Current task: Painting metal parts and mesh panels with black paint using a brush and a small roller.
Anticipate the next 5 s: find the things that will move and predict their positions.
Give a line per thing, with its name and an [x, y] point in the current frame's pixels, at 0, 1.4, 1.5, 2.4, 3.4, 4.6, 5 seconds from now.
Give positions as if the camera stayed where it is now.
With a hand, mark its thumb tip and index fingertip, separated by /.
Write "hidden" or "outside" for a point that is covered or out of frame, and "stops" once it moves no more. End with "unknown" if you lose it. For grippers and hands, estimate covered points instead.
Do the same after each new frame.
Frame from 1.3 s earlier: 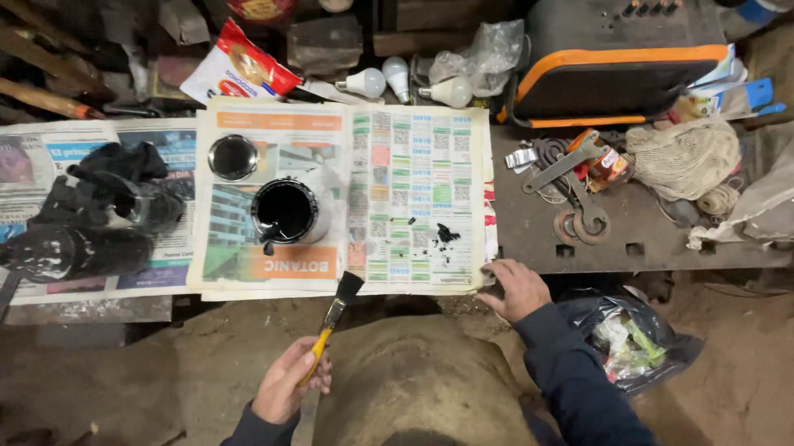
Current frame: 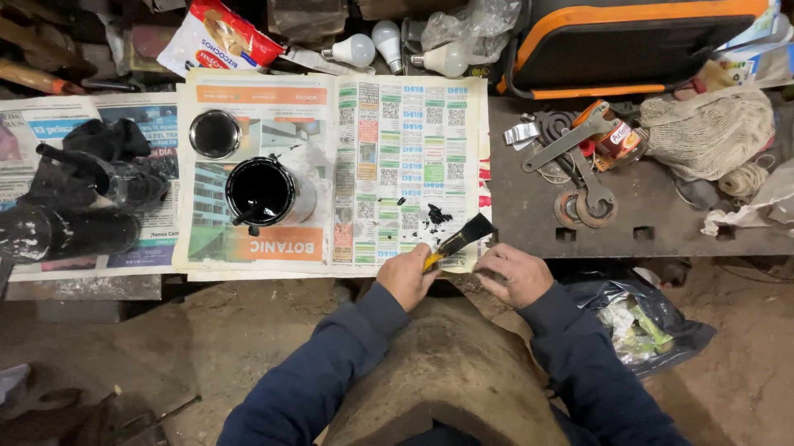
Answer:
yellow-handled paintbrush: [452, 245] [402, 262] [398, 264] [365, 258] [365, 270] hidden hidden
newspaper sheet with QR codes: [407, 173] [406, 174] [404, 173] [410, 172] [398, 149] [407, 169] [407, 169]
left hand: [440, 272]/[425, 257] [397, 277]/[388, 281] [396, 277]/[385, 280] [348, 291]/[349, 291] [353, 295]/[345, 298] outside outside
right hand: [480, 280]/[478, 268] [420, 243]/[416, 256] [414, 243]/[413, 255] [440, 253]/[422, 245] [406, 233]/[405, 248] [180, 272]/[192, 233] [121, 234]/[146, 179]

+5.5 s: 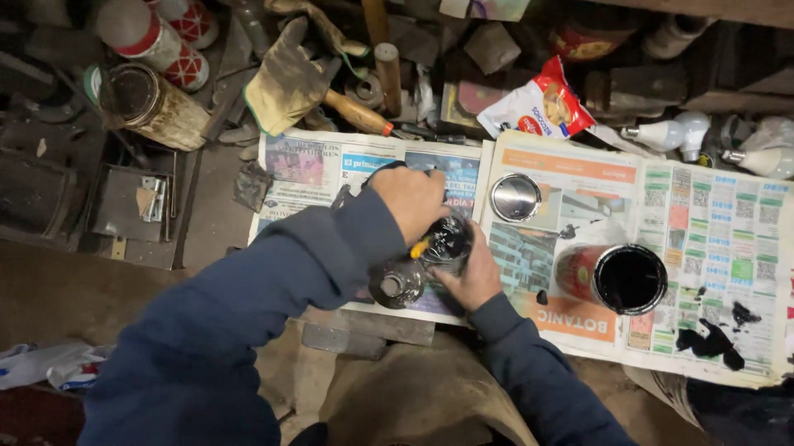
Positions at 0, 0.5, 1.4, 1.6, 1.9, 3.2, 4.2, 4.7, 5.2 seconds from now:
yellow-handled paintbrush: [422, 247] [422, 247] [430, 250] [440, 253] [458, 258] [429, 236] stops
small black paint roller: hidden hidden [434, 193] [434, 189] [414, 206] [405, 210] [398, 197] [394, 198] [390, 204]
left hand: [447, 212]/[424, 194] [447, 218]/[446, 213] [439, 198]/[430, 186] [426, 198]/[419, 187] [406, 208]/[399, 199] [354, 219]/[357, 216] [342, 209]/[358, 196] [342, 215]/[355, 201] [335, 217]/[350, 202]
right hand: [431, 272]/[474, 220] [424, 246]/[455, 204] [434, 261]/[436, 234] [441, 260]/[439, 241] [459, 267]/[464, 256] [485, 298]/[498, 283] [478, 394]/[493, 393] [473, 428]/[490, 434] [460, 432]/[475, 438]

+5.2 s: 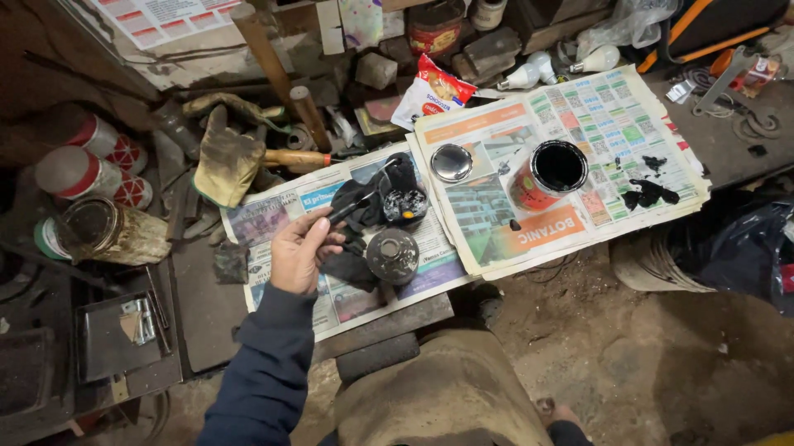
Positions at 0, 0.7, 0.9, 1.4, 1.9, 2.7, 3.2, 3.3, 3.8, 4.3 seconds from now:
small black paint roller: [361, 204] [357, 203] [355, 205] [356, 204] [354, 204] [371, 213] [371, 218] [371, 219] [366, 219] [361, 202]
left hand: [322, 222]/[328, 209] [319, 221]/[326, 208] [319, 223]/[326, 211] [319, 222]/[326, 210] [316, 225]/[324, 211] [332, 229]/[340, 216] [334, 233]/[350, 227] [332, 233]/[349, 228] [341, 226]/[349, 233] [335, 206]/[341, 221]

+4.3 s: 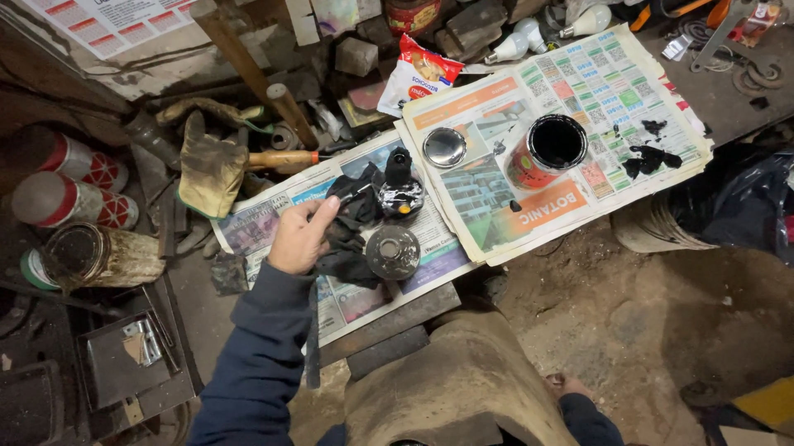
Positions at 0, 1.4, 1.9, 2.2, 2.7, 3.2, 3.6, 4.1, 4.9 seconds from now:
small black paint roller: [361, 193] [369, 189] [367, 187] [367, 188] [371, 192] [371, 191] [369, 192] [368, 193] [374, 204]
left hand: [333, 201]/[342, 216] [347, 190]/[340, 197] [345, 194]/[341, 201] [348, 194]/[343, 199] [349, 198]/[343, 205] [352, 204]/[347, 208] [351, 205]/[345, 208] [354, 211]/[348, 196] [357, 222]/[354, 206]
right hand: [543, 379]/[550, 377] [537, 377]/[544, 375] [551, 377]/[549, 374] [542, 380]/[545, 373] [554, 365]/[545, 375] [542, 378]/[550, 376] [542, 379]/[551, 371] [540, 377]/[547, 376] [543, 385]/[551, 379]

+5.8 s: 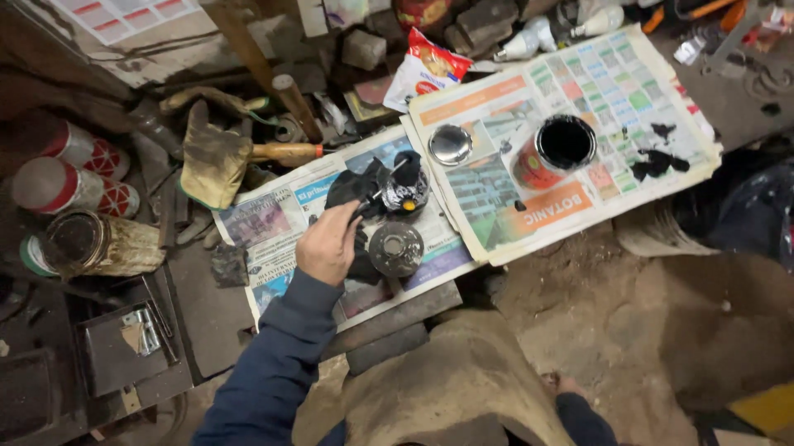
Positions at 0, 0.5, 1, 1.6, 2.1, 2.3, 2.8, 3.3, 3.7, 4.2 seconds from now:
small black paint roller: [375, 197] [376, 199] [372, 197] [376, 197] [392, 187] [400, 179] [402, 166] [404, 163] [403, 160] [415, 166]
left hand: [360, 220]/[357, 202] [357, 218]/[355, 201] [357, 221]/[354, 203] [361, 219]/[357, 202] [385, 202]/[375, 188] [398, 193]/[381, 189] [407, 176]/[396, 172] [412, 173]/[397, 171] [403, 173]/[391, 169] [420, 162]/[408, 158]
right hand: [551, 363]/[546, 372] [536, 378]/[547, 373] [539, 379]/[548, 374] [541, 379]/[548, 372] [499, 251]/[512, 230] [430, 225]/[448, 168] [414, 211]/[419, 164] stops

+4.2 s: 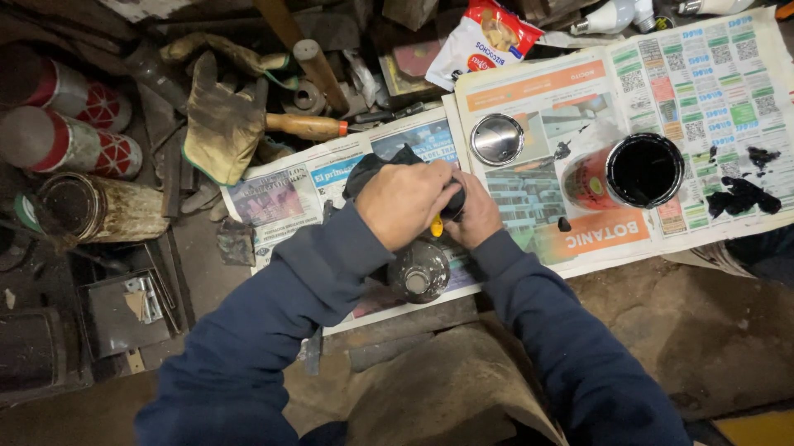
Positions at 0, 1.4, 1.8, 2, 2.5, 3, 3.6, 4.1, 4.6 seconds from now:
small black paint roller: [449, 192] [452, 202] stops
left hand: [457, 189]/[443, 180] [468, 179]/[446, 171] [453, 183]/[439, 174] [469, 175]/[453, 164] [480, 167]/[467, 153] [460, 177]/[446, 166] [478, 165]/[467, 151] [482, 161]/[471, 143] [463, 168]/[452, 159]

